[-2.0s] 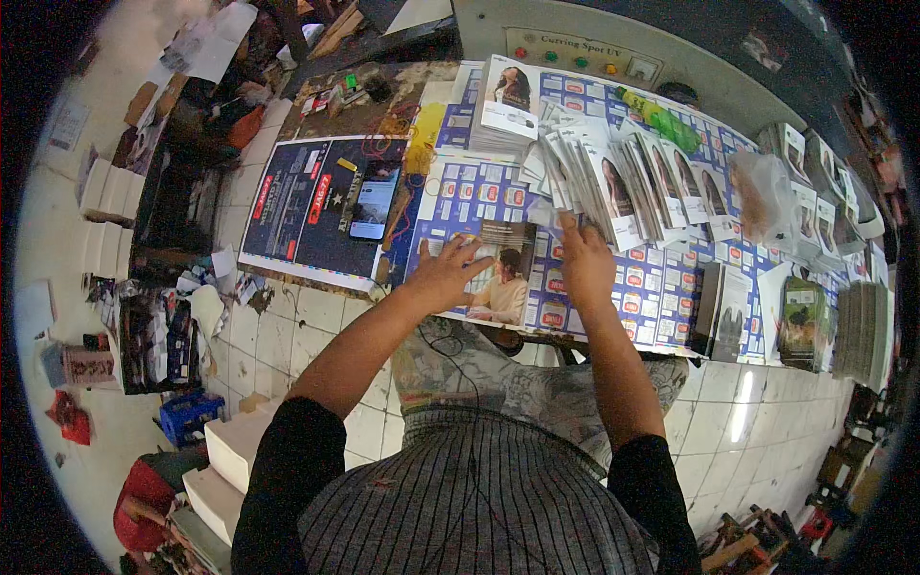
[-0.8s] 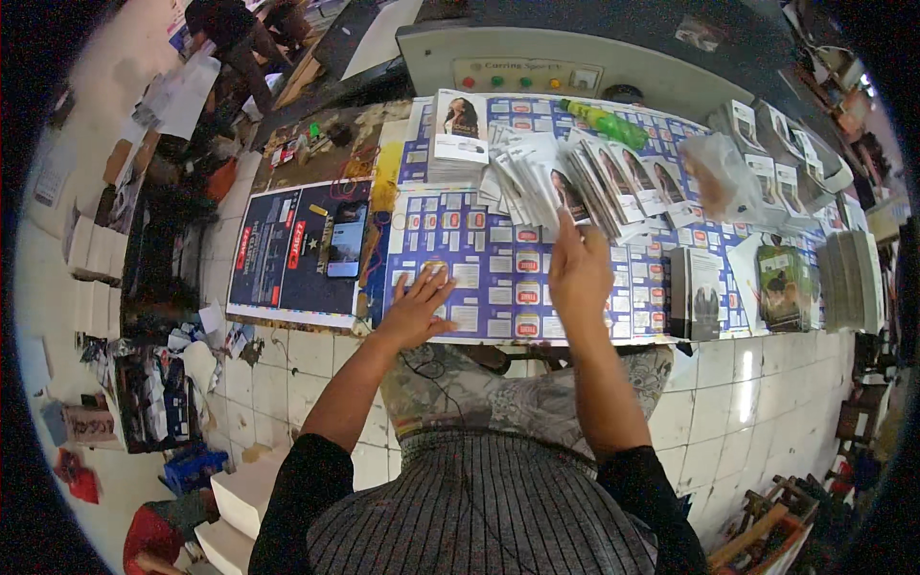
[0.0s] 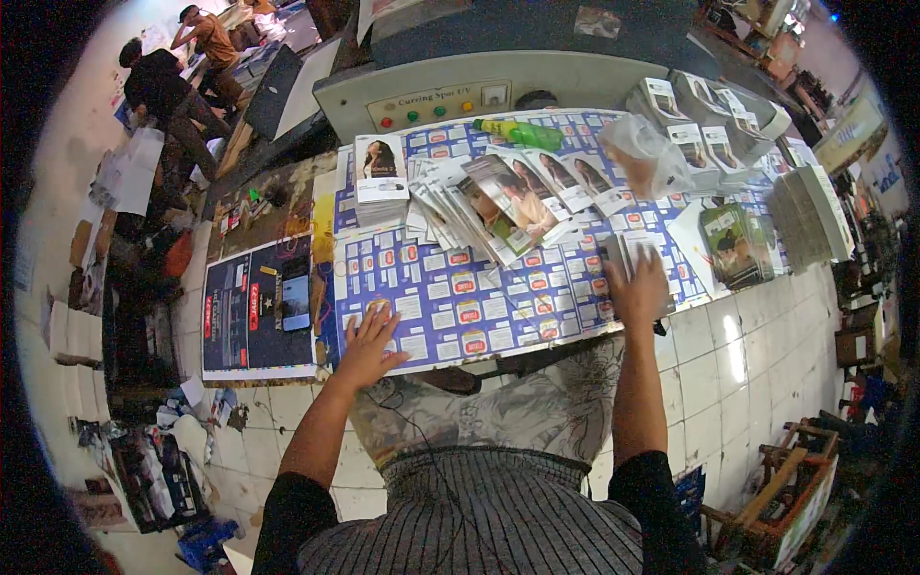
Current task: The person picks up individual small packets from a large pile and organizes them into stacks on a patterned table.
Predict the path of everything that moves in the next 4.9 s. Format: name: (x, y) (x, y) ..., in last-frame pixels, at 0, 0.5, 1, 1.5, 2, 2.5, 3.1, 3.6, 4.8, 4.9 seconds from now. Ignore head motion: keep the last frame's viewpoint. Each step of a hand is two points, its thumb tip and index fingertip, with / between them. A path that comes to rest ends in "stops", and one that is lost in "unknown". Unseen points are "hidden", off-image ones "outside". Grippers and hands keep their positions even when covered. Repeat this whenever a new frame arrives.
folded printed brochure: (510, 201) (497, 215) (473, 212) (493, 209) (489, 198) (509, 206) stops
folded printed brochure: (645, 262) (645, 262) (645, 262) (645, 262) (645, 262) (645, 258) (428, 325) (413, 341) (432, 318) (431, 318)
left hand: (406, 354)/(394, 314) (411, 354)/(398, 315) (413, 353)/(399, 315) (414, 353)/(400, 313) (414, 352)/(400, 314) (412, 352)/(397, 313) (433, 341)/(442, 329) (392, 346)/(417, 331) (456, 346)/(444, 302) (451, 347)/(440, 305)
right hand: (604, 259)/(640, 242) (532, 228)/(541, 220) (509, 254)/(492, 226) (514, 258)/(516, 220) (462, 222)/(468, 193) (615, 263)/(655, 246) (457, 348)/(458, 309) (440, 359)/(437, 338) (453, 317)/(451, 294) (445, 320)/(446, 290)

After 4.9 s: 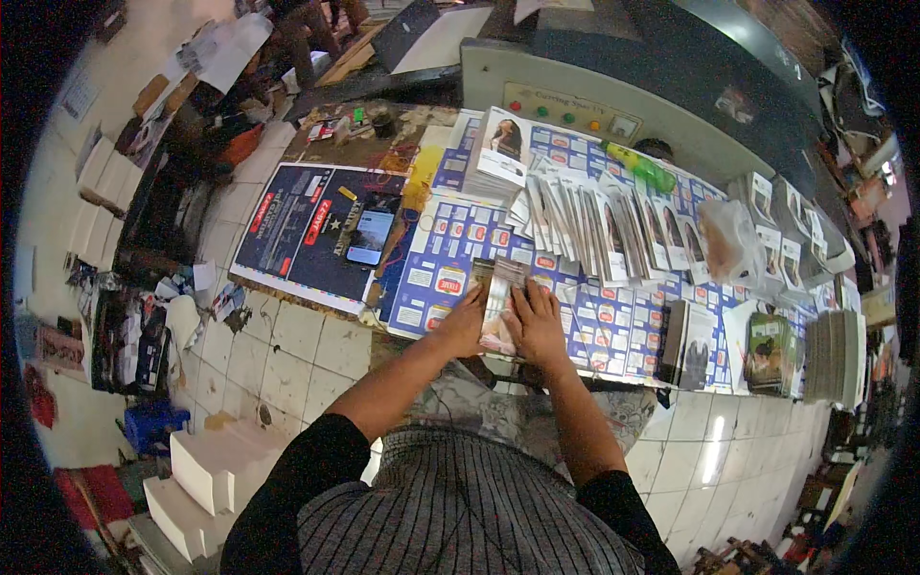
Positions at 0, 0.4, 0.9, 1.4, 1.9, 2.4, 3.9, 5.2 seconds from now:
folded printed brochure: (500, 305) (488, 306) (485, 303) (484, 302) (482, 303) (489, 305) (491, 304) (620, 238)
left hand: (498, 338)/(505, 295) (463, 309)/(471, 279) (463, 329)/(472, 279) unknown
right hand: (507, 311)/(518, 284) (487, 316)/(501, 278) (476, 324)/(497, 282) (481, 316)/(495, 281) (483, 315)/(496, 282) (562, 326)/(583, 302) (572, 326)/(577, 300) (664, 333)/(690, 325)

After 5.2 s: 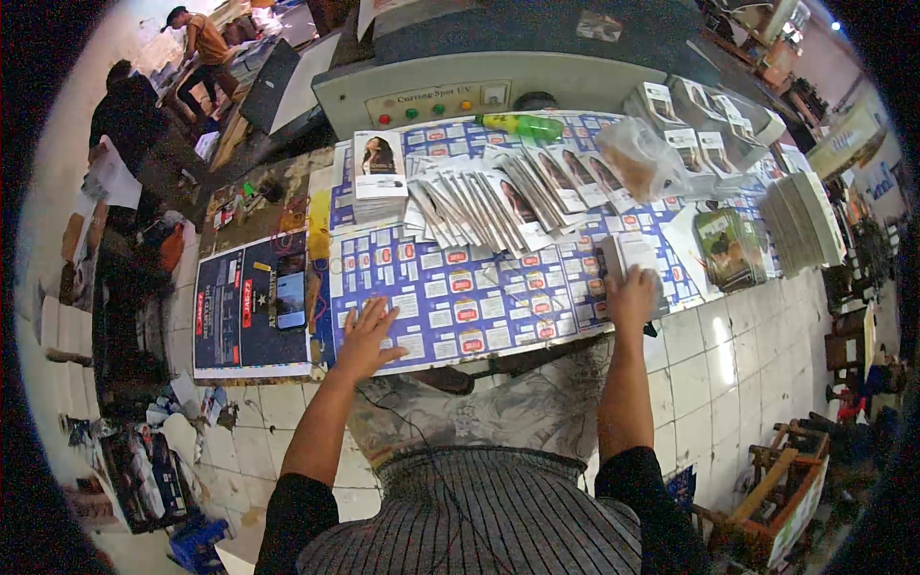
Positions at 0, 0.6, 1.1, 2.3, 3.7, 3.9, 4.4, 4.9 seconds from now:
folded printed brochure: (638, 264) (544, 277) (431, 325) (410, 325) (424, 316) (415, 318) (408, 326) (409, 323)
left hand: (406, 350)/(395, 307) (465, 363)/(464, 338) (416, 345)/(436, 340) (373, 339)/(404, 319) (436, 342)/(428, 301) (399, 331)/(391, 303) (398, 332)/(389, 300) (409, 350)/(395, 305)
right hand: (606, 275)/(629, 256) (544, 322)/(552, 292) (441, 352)/(463, 305) (438, 350)/(435, 328) (441, 313)/(436, 291) (436, 315)/(431, 291) (424, 321)/(419, 294) (423, 323)/(419, 294)

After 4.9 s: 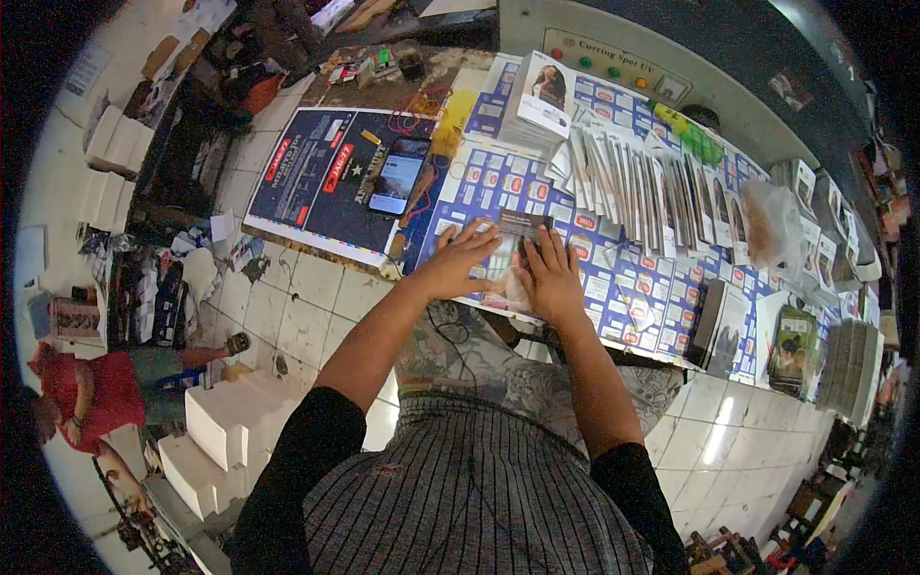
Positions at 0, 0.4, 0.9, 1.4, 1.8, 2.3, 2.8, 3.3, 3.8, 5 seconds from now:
folded printed brochure: (512, 262) (512, 261) (513, 261) (527, 260) (529, 259) (530, 261) (531, 262) (574, 223) (679, 214) (716, 243)
folded printed brochure: (730, 331) (730, 331) (730, 331) (730, 331) (730, 331) (730, 331) (730, 331) (730, 331) (730, 331) (559, 285)

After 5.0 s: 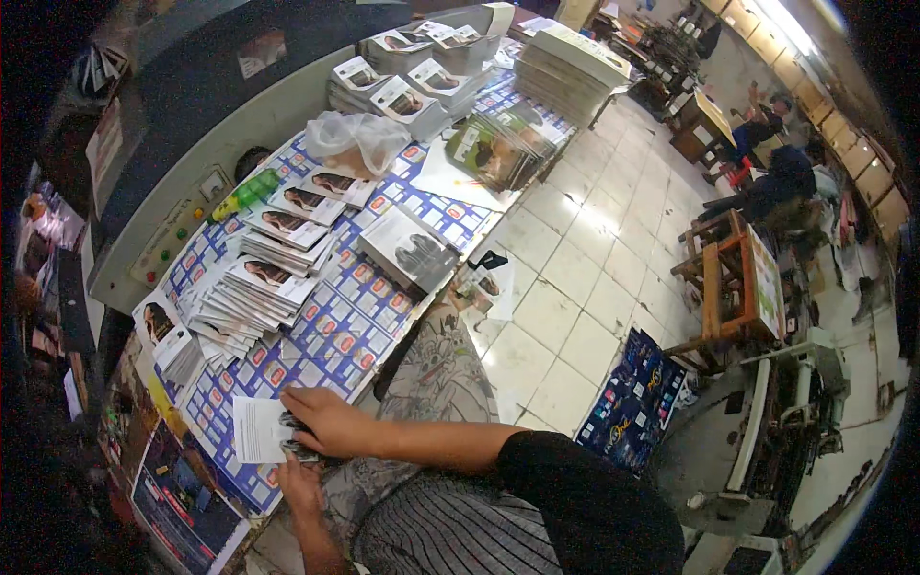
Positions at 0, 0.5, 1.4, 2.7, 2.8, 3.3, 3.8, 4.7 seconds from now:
folded printed brochure: (270, 431) (254, 467) (302, 397) (283, 425) stops
left hand: (281, 446)/(289, 434) (254, 474)/(265, 451) (312, 419)/(285, 400) (295, 455)/(258, 427) (295, 455)/(259, 427) (297, 456)/(261, 429) (296, 457)/(261, 429) (295, 463)/(271, 413)
right hand: (300, 430)/(284, 388) (280, 458)/(264, 437) (307, 371)/(306, 372) (298, 439)/(268, 410) (298, 438)/(267, 410) (291, 430)/(268, 407) (291, 430)/(268, 404) (286, 370)/(263, 353)

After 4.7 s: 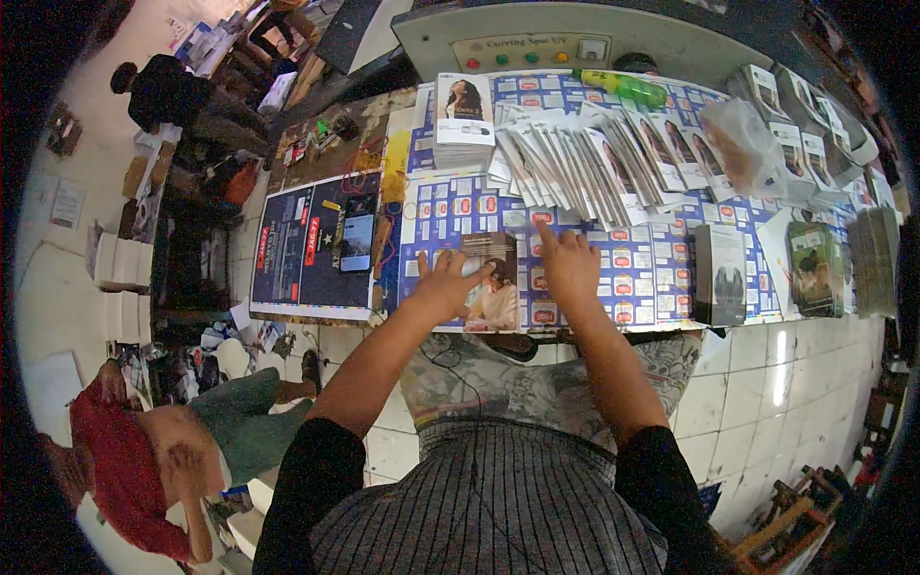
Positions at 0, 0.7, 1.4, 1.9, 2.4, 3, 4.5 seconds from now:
folded printed brochure: (489, 282) (491, 280) (617, 163) hidden hidden hidden hidden
folded printed brochure: (727, 275) (727, 275) (727, 275) (727, 275) (679, 274) (497, 281) (520, 272)
left hand: (465, 315)/(492, 263) (466, 314)/(482, 264) (470, 311)/(458, 261) (473, 308)/(463, 263) (504, 313)/(498, 279) (482, 304)/(500, 304) (518, 298)/(516, 265)
right hand: (545, 248)/(542, 217) (585, 295)/(580, 266) (609, 204)/(608, 182) (655, 213)/(685, 199) (668, 309)/(681, 280) (529, 306)/(550, 266) (555, 269)/(547, 261)

